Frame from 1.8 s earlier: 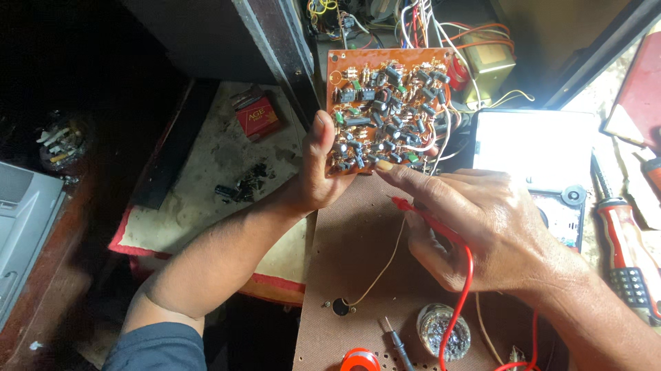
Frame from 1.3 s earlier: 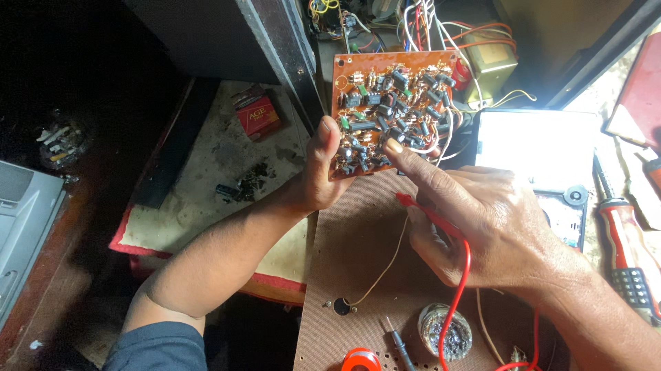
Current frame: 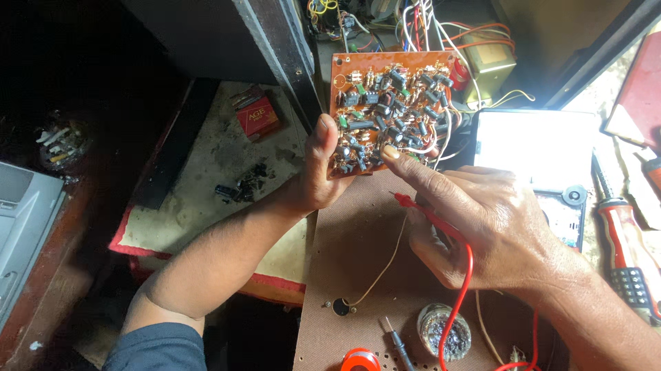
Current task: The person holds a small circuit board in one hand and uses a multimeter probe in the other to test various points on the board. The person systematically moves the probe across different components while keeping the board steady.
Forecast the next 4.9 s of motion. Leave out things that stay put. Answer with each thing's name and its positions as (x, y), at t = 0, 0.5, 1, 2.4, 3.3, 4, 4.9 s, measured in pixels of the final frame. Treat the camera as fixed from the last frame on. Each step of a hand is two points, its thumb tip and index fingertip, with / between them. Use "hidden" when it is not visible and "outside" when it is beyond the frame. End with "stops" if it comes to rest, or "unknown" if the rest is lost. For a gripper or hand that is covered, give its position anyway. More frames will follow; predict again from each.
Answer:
red multimeter probe: (429, 214) (426, 211) (414, 212) (398, 196) stops
left hand: (323, 115)/(407, 119) (320, 110)/(380, 85) (319, 106)/(380, 88) (321, 102)/(384, 87) (323, 105)/(390, 95) (327, 107)/(392, 103) (326, 107)/(394, 96)
right hand: (427, 202)/(395, 154) (430, 200)/(394, 155) (422, 209)/(395, 204) (414, 220)/(386, 196) (416, 216)/(385, 194) (411, 213)/(388, 190) (412, 215)/(386, 195)

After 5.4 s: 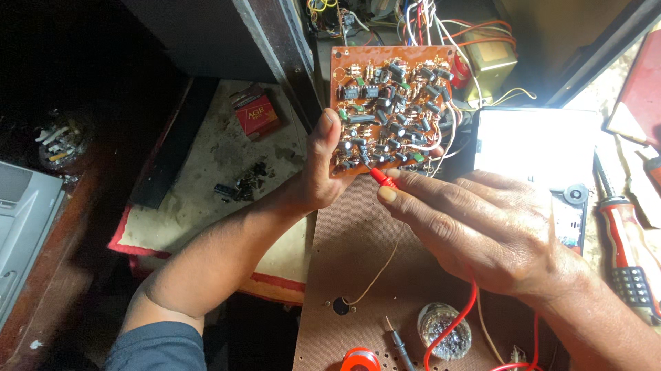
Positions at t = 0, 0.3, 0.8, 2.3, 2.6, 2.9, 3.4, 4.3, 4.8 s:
brown circuit board with components: (390, 108) (391, 108) (391, 109) (380, 101) stops
red multimeter probe: (399, 192) (399, 192) (399, 189) (462, 133) (464, 134) (467, 132) (464, 134) stops
left hand: (330, 109)/(397, 110) (329, 108)/(397, 115) (346, 132)/(373, 113) (311, 101)/(359, 70) (310, 101)/(356, 69) (311, 99)/(365, 68) (304, 93)/(359, 59) (308, 98)/(363, 67) (306, 102)/(355, 65)
right hand: (413, 212)/(387, 191) (416, 214)/(387, 190) (412, 212)/(389, 188) (413, 160)/(433, 117) (409, 156)/(434, 118) (410, 157)/(436, 118) stops

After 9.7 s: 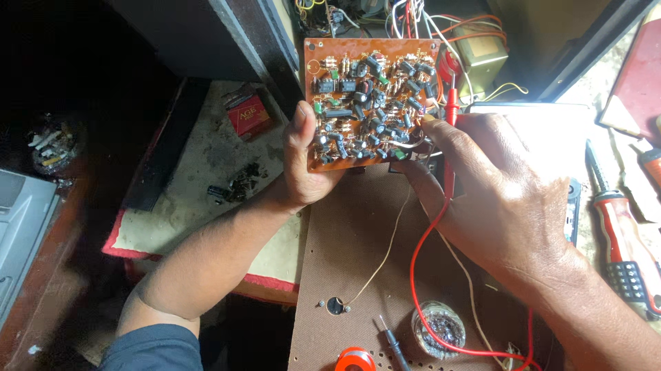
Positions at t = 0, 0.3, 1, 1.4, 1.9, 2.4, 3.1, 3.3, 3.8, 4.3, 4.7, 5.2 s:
left hand: (301, 106)/(344, 70) (299, 107)/(339, 73) (301, 100)/(358, 70) (299, 97)/(358, 65) (300, 105)/(350, 70) (299, 106)/(357, 65) (303, 108)/(361, 74) (307, 115)/(335, 81) (313, 119)/(381, 85) (320, 131)/(393, 94) (320, 134)/(386, 92) (318, 132)/(380, 90)
right hand: (400, 157)/(426, 118) (400, 157)/(426, 120) (404, 154)/(427, 120) (405, 151)/(428, 118) (405, 148)/(428, 118) (408, 146)/(426, 115) (415, 143)/(426, 117) (415, 144)/(426, 117) (415, 142)/(427, 115) (421, 143)/(427, 115) (427, 142)/(430, 117) (418, 143)/(430, 115)

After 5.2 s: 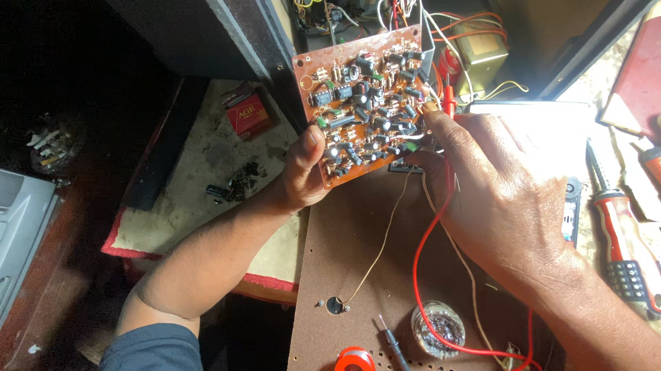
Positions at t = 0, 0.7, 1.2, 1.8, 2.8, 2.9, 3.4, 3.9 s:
left hand: (317, 131)/(379, 89) (315, 129)/(377, 86) (312, 126)/(393, 86) (313, 126)/(386, 87) (310, 121)/(374, 82) (310, 119)/(368, 81) (307, 117)/(372, 77) (306, 115)/(358, 74)

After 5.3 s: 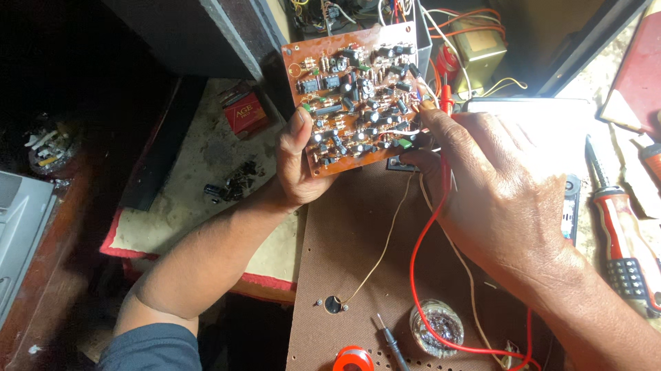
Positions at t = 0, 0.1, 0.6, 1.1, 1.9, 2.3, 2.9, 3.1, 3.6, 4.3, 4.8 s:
brown circuit board with components: (358, 97) (358, 97) (358, 97) (359, 98) (365, 103) (397, 128) (408, 142) stops
red multimeter probe: (445, 130) (446, 130) (446, 130) (446, 130) (472, 124) (492, 118) (485, 126) (486, 126) (489, 127) (494, 125) (495, 125)
left hand: (301, 113)/(364, 74) (304, 114)/(353, 74) (301, 113)/(350, 73) (304, 116)/(352, 71) (308, 128)/(352, 94) (344, 179)/(435, 76) (357, 194)/(429, 106) (357, 195)/(432, 106) (361, 196)/(432, 104) stops
right hand: (404, 142)/(422, 116) (405, 143)/(424, 115) (407, 142)/(422, 116) (409, 142)/(423, 113) (439, 138)/(443, 102) (436, 138)/(461, 107) (436, 135)/(447, 110) (445, 133)/(447, 113) (444, 134)/(451, 114) (433, 144)/(454, 112) (468, 133)/(456, 115)

